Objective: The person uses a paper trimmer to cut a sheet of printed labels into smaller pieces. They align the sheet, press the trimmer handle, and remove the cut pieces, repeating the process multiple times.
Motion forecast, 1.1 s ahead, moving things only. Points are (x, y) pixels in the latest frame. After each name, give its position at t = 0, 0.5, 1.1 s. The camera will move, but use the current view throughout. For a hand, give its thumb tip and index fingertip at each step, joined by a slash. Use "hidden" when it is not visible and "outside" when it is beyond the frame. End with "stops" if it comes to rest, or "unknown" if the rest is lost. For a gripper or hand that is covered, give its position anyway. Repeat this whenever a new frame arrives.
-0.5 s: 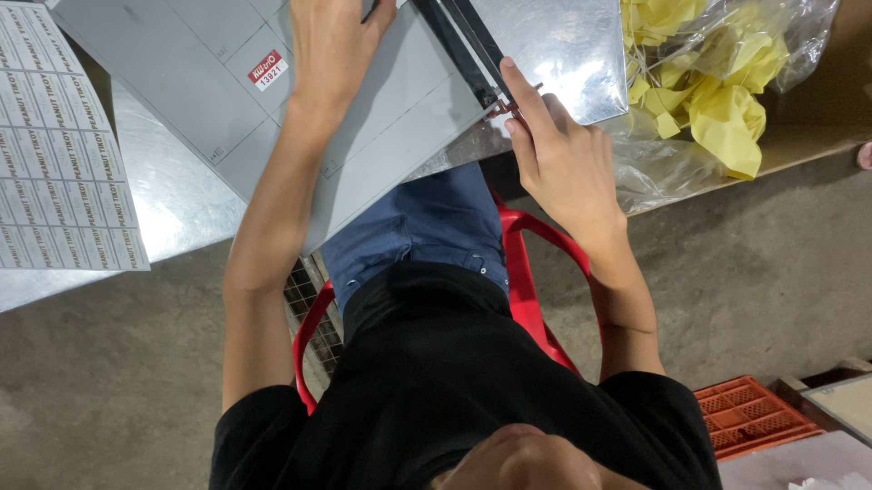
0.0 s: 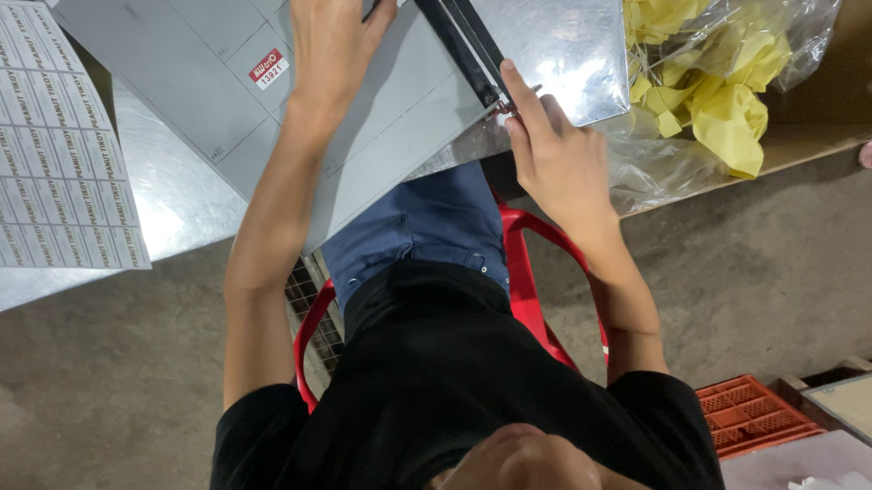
paper trimmer blade arm with red handle: (499, 75) (518, 77) (511, 73)
right hand: (510, 126)/(511, 68) (527, 117)/(530, 43) outside

